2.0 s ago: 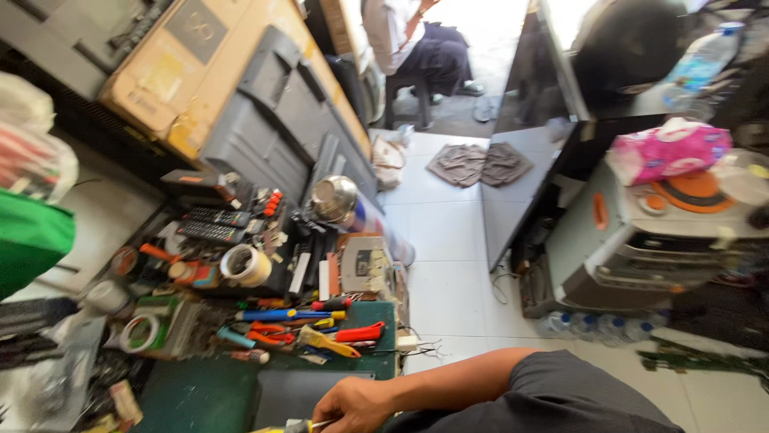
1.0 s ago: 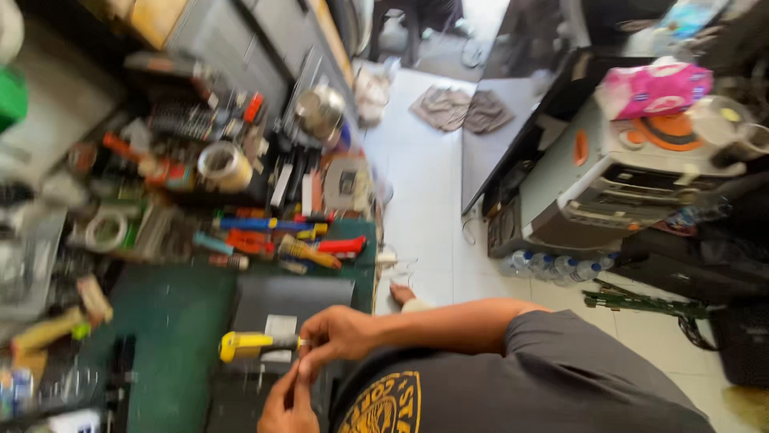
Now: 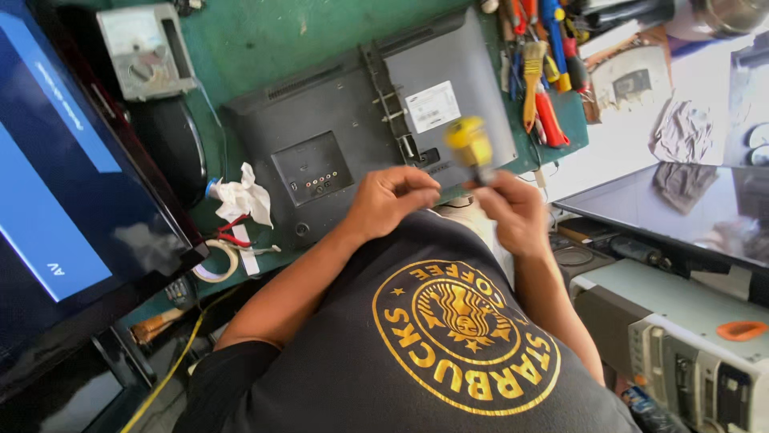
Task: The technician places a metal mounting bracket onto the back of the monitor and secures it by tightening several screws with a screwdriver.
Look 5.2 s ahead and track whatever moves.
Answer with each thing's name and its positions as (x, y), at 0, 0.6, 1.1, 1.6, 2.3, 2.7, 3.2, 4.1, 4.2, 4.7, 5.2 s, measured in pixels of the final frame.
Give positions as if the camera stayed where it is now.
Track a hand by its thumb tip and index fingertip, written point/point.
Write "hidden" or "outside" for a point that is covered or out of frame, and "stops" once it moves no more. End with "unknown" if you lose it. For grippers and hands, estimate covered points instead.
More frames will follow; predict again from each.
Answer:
yellow and black screwdriver: (478, 166) (488, 111) (444, 119) (441, 129) (441, 124) (450, 121) (585, 125) (567, 199) (563, 198) (539, 208) (537, 194)
small screw with washer: hidden hidden (372, 99) (376, 101) (372, 97) (371, 98) (374, 114) (381, 144) (381, 145) (385, 154) (386, 127)
left hand: (436, 196)/(436, 184) (345, 121)/(343, 119) (367, 106)/(366, 105) (370, 108)/(367, 107) (367, 105)/(364, 102) (365, 106)/(362, 103) (312, 107)/(311, 108) (378, 149)/(375, 137) (378, 150)/(375, 137) (385, 160)/(380, 144) (391, 142)/(383, 121)
right hand: (475, 190)/(471, 185) (460, 142)/(475, 144) (417, 155)/(442, 145) (415, 161)/(439, 154) (415, 154)/(440, 148) (414, 149)/(433, 141) (544, 148)/(549, 134) (530, 185)/(550, 191) (526, 184)/(546, 188) (488, 194)/(519, 199) (477, 173)/(498, 176)

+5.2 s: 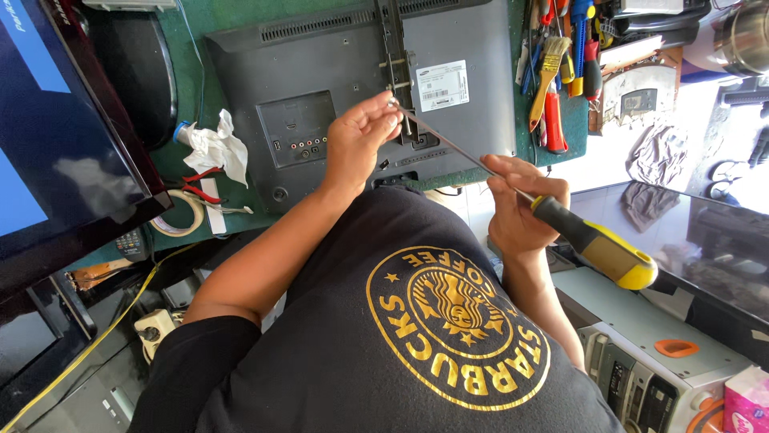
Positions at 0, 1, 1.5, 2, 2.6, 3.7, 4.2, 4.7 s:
yellow and black screwdriver: (548, 210) (547, 58) outside outside outside outside outside outside
black metal mounting bracket: (396, 70) (396, 70) (396, 70) (396, 70) (396, 70) (403, 86) (418, 95) (397, 81)
small screw with washer: (393, 102) (397, 31) (388, 18) (386, 30) (384, 30) hidden hidden (390, 38)
left hand: (396, 119)/(390, 94) (391, 28)/(400, 29) (382, 17)/(387, 19) (377, 17)/outside (372, 8)/outside (404, 129)/(385, 144) (423, 143)/(397, 147) (414, 140)/(387, 154)
right hand: (488, 176)/(510, 183) (480, 40)/(495, 41) outside outside outside outside (440, 3)/outside outside/(431, 4)

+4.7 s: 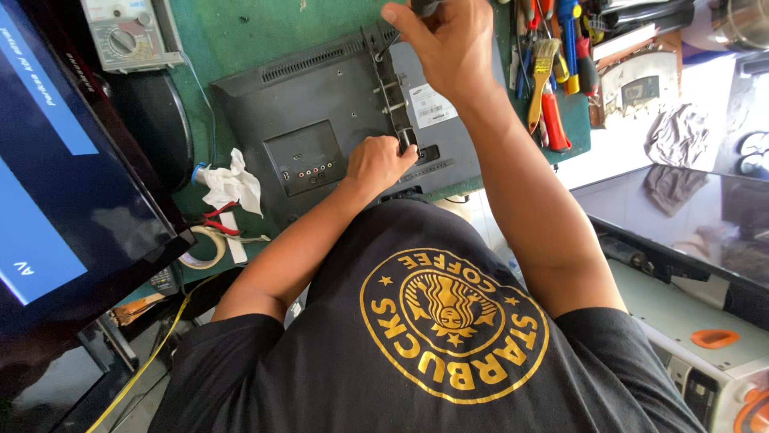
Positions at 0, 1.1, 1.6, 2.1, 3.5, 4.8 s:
yellow and black screwdriver: (423, 7) outside (396, 32) (391, 34) (390, 19) (621, 170)
left hand: (414, 148)/(389, 165) (413, 149)/(389, 169) (408, 165)/(393, 172) (403, 166)/(394, 171) (407, 161)/(394, 169) outside
right hand: (387, 8)/(410, 21) (395, 4)/(403, 10) (396, 10)/outside (401, 7)/(404, 17) outside (640, 172)/(628, 167)

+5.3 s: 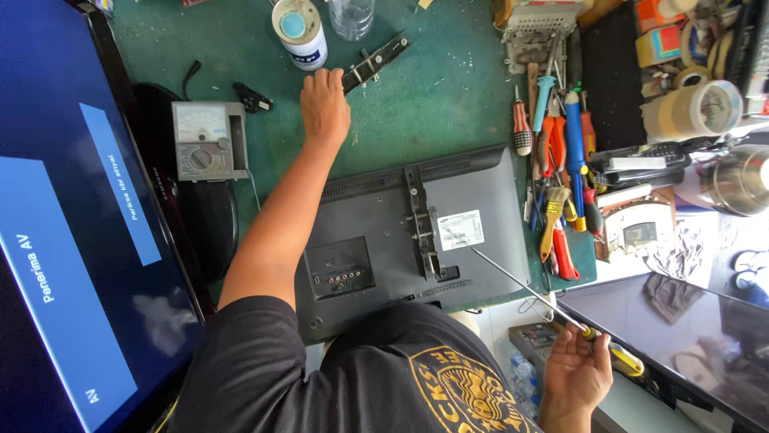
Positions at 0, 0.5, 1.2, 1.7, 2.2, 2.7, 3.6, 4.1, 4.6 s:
yellow and black screwdriver: (591, 333) (574, 303) (584, 320) (584, 323) (591, 341) (594, 355) (598, 371) (600, 366) (601, 331)
black metal mounting bracket: (370, 66) (367, 68) (356, 119) (374, 225) (385, 246) (386, 234) (389, 232) (389, 239) (389, 239)
left hand: (332, 94)/(339, 75) (348, 103)/(337, 77) (354, 143)/(341, 135) (377, 262)/(358, 238) (399, 282)/(374, 257) (410, 274)/(378, 252) (415, 272)/(382, 253) (404, 310)/(370, 275) (418, 296)/(414, 287)
right hand: (606, 337)/(595, 336) (586, 304)/(574, 302) (596, 322)/(588, 321) (599, 325)/(586, 322) (609, 346)/(593, 340) (612, 360)/(597, 356) (615, 378)/(600, 373) (615, 371)/(600, 366) (617, 332)/(601, 329)

